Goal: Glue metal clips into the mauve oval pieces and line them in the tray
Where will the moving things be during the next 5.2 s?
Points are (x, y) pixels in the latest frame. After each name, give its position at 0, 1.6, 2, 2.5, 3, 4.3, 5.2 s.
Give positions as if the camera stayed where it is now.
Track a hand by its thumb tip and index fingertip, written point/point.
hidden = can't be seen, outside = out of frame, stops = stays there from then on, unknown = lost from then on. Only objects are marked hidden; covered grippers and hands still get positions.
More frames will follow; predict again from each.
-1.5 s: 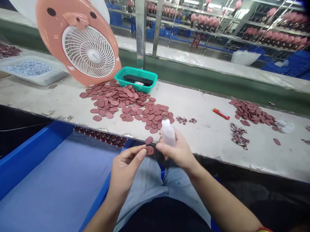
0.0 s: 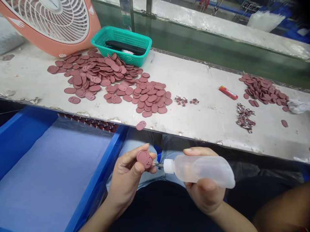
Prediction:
translucent glue bottle: (201, 170) (199, 169) (193, 161) (195, 58) (184, 76) stops
mauve oval piece: (144, 159) (141, 161) (141, 158) (134, 151) (127, 144) (150, 161) (150, 163)
small metal clip: hidden hidden hidden hidden (194, 99) (156, 159) (153, 165)
right hand: (205, 183)/(182, 151) (199, 181)/(185, 152) (192, 164)/(183, 147) (191, 64)/(190, 56) (197, 94)/(193, 91) (158, 165)/(155, 162) (157, 168)/(155, 170)

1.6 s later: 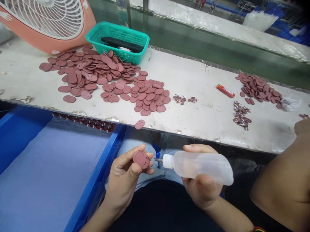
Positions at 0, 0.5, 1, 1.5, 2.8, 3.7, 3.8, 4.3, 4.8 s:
translucent glue bottle: (200, 166) (193, 159) (194, 55) (183, 74) stops
mauve oval piece: (141, 160) (141, 157) (133, 150) (126, 144) (149, 160) stops
small metal clip: hidden hidden hidden (193, 97) (156, 158) (153, 164) (153, 164) (152, 163) (149, 159)
right hand: (200, 178)/(185, 150) (192, 162)/(183, 145) (190, 62)/(189, 53) (196, 92)/(192, 90) (159, 164)/(155, 161) (157, 167)/(155, 169) (158, 166)/(154, 167) (157, 166)/(155, 167) (155, 170)/(147, 157)

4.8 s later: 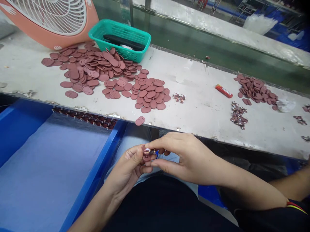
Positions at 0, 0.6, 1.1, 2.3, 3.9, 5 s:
mauve oval piece: (147, 155) (143, 152) (141, 151) (44, 126) hidden hidden
small metal clip: (149, 152) (145, 155) (144, 153) (43, 131) hidden hidden
left hand: (146, 148)/(151, 153) (144, 149)/(149, 147) (143, 149)/(145, 148) (54, 121)/(54, 122) (113, 129)/(112, 122) (133, 125)/(140, 121)
right hand: (154, 163)/(146, 150) (149, 157)/(143, 157) (148, 155)/(141, 154) (142, 146)/(134, 145) (180, 78)/(185, 72) (188, 71)/(189, 71)

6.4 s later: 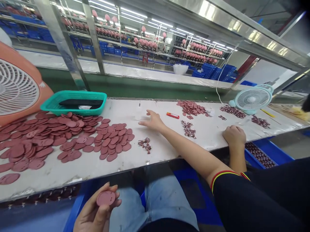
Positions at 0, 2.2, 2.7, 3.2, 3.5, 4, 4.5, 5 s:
translucent glue bottle: (139, 114) hidden hidden (161, 190) (157, 190) (137, 115) (136, 119) (136, 119)
mauve oval piece: (106, 198) (114, 203) (114, 204) (114, 204) (113, 204) (101, 206) (108, 200) (127, 205)
small metal clip: hidden hidden hidden hidden hidden (148, 148) (150, 150) (138, 192)
left hand: (108, 197)/(106, 185) (112, 209)/(115, 191) (112, 209)/(115, 193) (113, 210)/(115, 192) (111, 210)/(114, 193) (100, 208)/(101, 193) (108, 199)/(108, 188) (125, 201)/(132, 192)

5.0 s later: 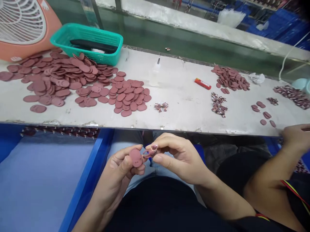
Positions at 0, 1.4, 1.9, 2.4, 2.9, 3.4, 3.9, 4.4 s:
mauve oval piece: (136, 157) (132, 161) (130, 161) (128, 160) (116, 159) (106, 153) (80, 142) (17, 140)
small metal clip: (152, 151) (129, 164) (124, 165) (121, 166) (100, 163) (80, 156) (48, 156) (4, 146)
left hand: (134, 154)/(142, 148) (129, 158)/(138, 159) (130, 159)/(137, 154) (127, 158)/(133, 157) (112, 159)/(123, 152) (92, 153)/(116, 143) (79, 151)/(83, 152) (21, 138)/(20, 140)
right hand: (153, 158)/(149, 152) (140, 166)/(132, 167) (136, 166)/(131, 168) (133, 165)/(127, 166) (121, 162)/(114, 159) (108, 155)/(100, 153) (81, 155)/(74, 149) (117, 144)/(104, 142)

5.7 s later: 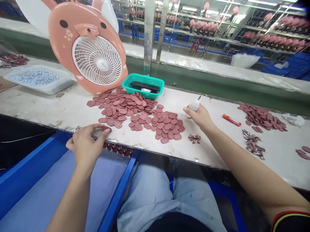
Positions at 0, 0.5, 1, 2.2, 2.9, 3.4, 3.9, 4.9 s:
translucent glue bottle: (194, 106) (180, 169) (190, 171) (226, 196) (218, 195) (217, 194) (221, 193) (194, 112)
mauve oval piece: (106, 129) (169, 196) (172, 185) (166, 180) (166, 182) (166, 183) (166, 183) (151, 173)
left hand: (109, 129)/(106, 127) (176, 187)/(165, 161) (176, 199)/(166, 174) (165, 184)/(165, 171) (166, 185)/(166, 173) (166, 187)/(166, 173) (167, 188)/(166, 173) (154, 173)/(150, 162)
right hand: (183, 109)/(187, 108) (170, 192)/(170, 176) (177, 179)/(177, 167) (230, 214)/(210, 182) (217, 202)/(205, 180) (219, 203)/(206, 179) (222, 202)/(209, 177) (214, 106)/(214, 105)

